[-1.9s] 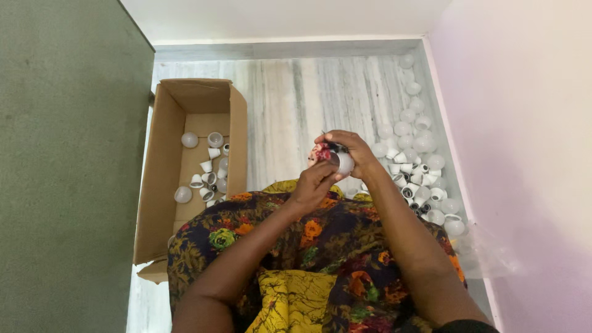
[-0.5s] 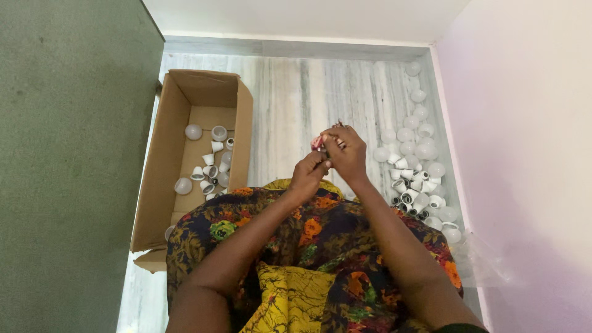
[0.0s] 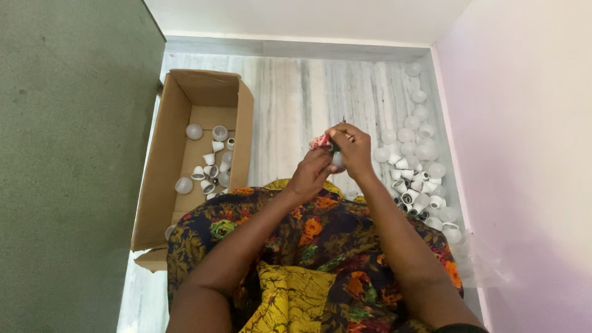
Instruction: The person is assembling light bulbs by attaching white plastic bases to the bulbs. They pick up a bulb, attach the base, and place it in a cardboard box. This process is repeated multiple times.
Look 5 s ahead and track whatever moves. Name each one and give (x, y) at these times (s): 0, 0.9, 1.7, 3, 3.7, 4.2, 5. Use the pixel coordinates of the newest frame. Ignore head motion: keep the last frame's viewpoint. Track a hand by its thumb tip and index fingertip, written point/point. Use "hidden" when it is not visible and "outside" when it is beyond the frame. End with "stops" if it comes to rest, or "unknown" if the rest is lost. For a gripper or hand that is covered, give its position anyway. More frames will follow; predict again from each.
left hand: (336, 166)/(332, 161) (336, 161)/(342, 161) (314, 149)/(322, 148) (322, 163)/(328, 153) (338, 171)/(340, 166) (331, 168)/(334, 158) (337, 170)/(332, 158)
right hand: (333, 132)/(330, 133) (340, 126)/(327, 133) (329, 148)/(328, 121) (325, 134)/(324, 133) stops

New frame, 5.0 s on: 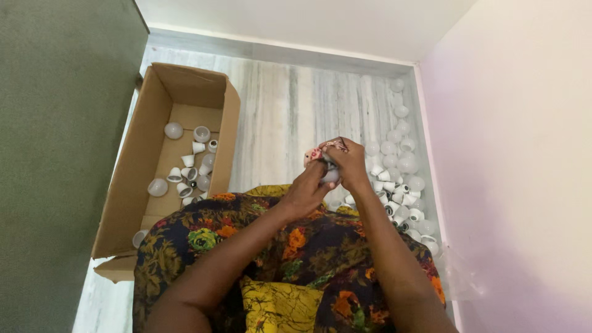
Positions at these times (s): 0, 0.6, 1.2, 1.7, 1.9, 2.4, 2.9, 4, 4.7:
translucent white bulb dome: (330, 174) (331, 177) (332, 179) (337, 179) (340, 179) (318, 167) hidden hidden hidden
pink and black patterned cloth: (320, 154) (321, 155) (324, 159) (320, 157) (328, 159) (322, 150) (309, 164) (319, 156) (313, 161)
left hand: (332, 182)/(328, 170) (328, 183)/(329, 176) (331, 188)/(334, 184) (324, 185)/(328, 176) (316, 188)/(331, 180) (323, 179)/(327, 175) (328, 182)/(333, 185) (322, 176)/(332, 170) (323, 185)/(327, 186)
right hand: (325, 147)/(323, 146) (326, 151)/(325, 148) (327, 153)/(326, 152) (322, 154)/(323, 149) (329, 151)/(325, 153) (329, 150)/(326, 147) (314, 147)/(310, 148) (317, 150)/(316, 144) (313, 155)/(315, 151)

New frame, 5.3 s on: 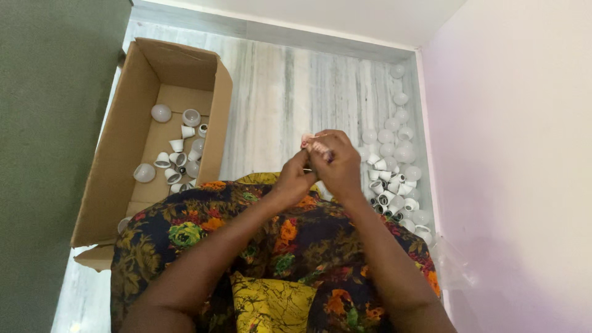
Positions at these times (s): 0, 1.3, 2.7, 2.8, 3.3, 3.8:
translucent white bulb dome: hidden (318, 149) (299, 155) (291, 152) (297, 159) (310, 171)
pink and black patterned cloth: (314, 147) (313, 130) (309, 148) (308, 146) (313, 163) (328, 169)
left hand: (322, 171)/(323, 158) (324, 162)/(328, 159) (286, 127)/(298, 138) (279, 126)/(291, 138) (293, 130)/(301, 143) (308, 146)/(310, 155)
right hand: (313, 146)/(315, 142) (316, 128)/(311, 123) (319, 159)/(313, 145) (310, 168)/(302, 156) (319, 179)/(313, 148) (319, 170)/(332, 145)

